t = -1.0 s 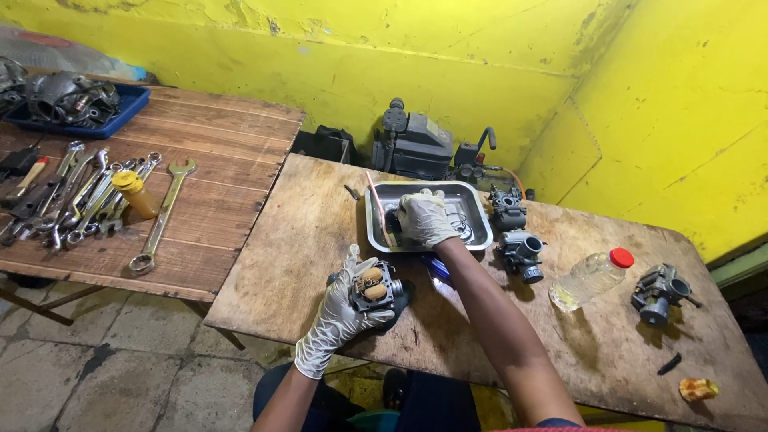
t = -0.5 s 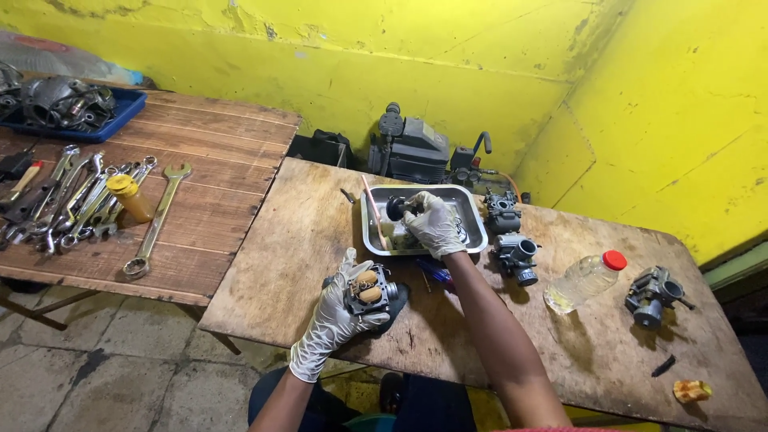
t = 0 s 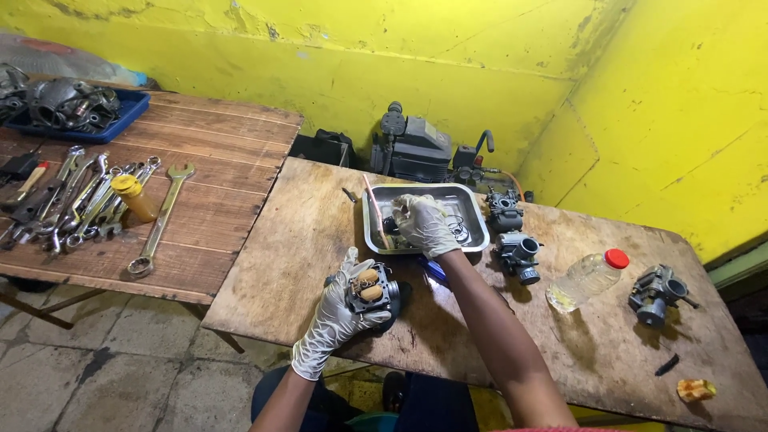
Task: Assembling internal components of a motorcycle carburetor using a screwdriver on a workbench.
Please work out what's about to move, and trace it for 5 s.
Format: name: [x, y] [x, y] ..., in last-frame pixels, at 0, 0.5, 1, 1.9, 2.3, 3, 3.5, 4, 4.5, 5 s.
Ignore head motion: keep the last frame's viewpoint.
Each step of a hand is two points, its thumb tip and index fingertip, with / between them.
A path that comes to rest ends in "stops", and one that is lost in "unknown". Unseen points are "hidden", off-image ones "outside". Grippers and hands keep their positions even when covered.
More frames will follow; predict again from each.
grey carburetor body with tan floats: [371, 288] [365, 281] [336, 271] [326, 266] stops
pink toothbrush: [376, 210] [376, 210] [376, 210] [376, 210] [383, 204] [418, 197] [432, 202] [384, 262] [376, 261] [383, 272]
left hand: [365, 278]/[364, 262] [382, 305]/[347, 248] [324, 254]/[330, 250] [310, 253]/[316, 252] [311, 256]/[313, 252] [310, 259]/[312, 253] [310, 259]/[316, 253] stops
right hand: [398, 214]/[396, 207] [409, 238]/[404, 229] [363, 286]/[351, 249] [386, 208]/[382, 210] [380, 210]/[383, 208] [410, 196]/[408, 196] [415, 208]/[419, 207] [380, 267]/[376, 267] [365, 263]/[363, 265] [372, 275]/[367, 276]

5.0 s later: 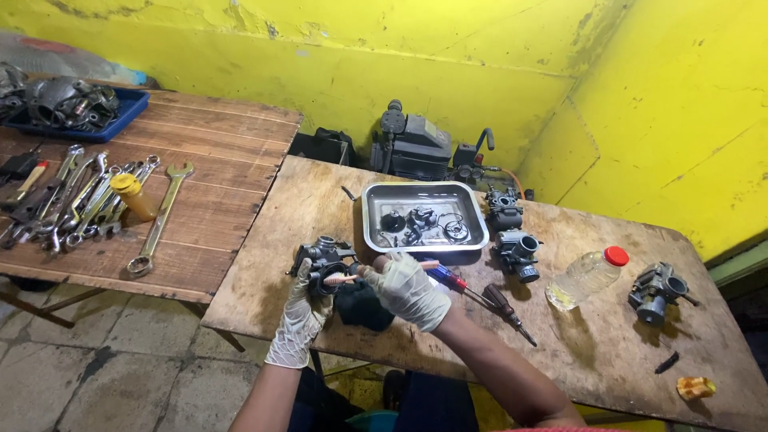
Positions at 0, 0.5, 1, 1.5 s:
grey carburetor body with tan floats: [324, 265] [325, 267] [347, 281] [346, 274]
pink toothbrush: [382, 271] [385, 293] [374, 316] [401, 303]
left hand: [312, 255]/[317, 255] [318, 265]/[313, 254] [346, 279]/[318, 249] [338, 280]/[318, 253]
right hand: [371, 274]/[366, 275] [367, 293]/[369, 286] [365, 305]/[360, 312] [373, 289]/[376, 296]

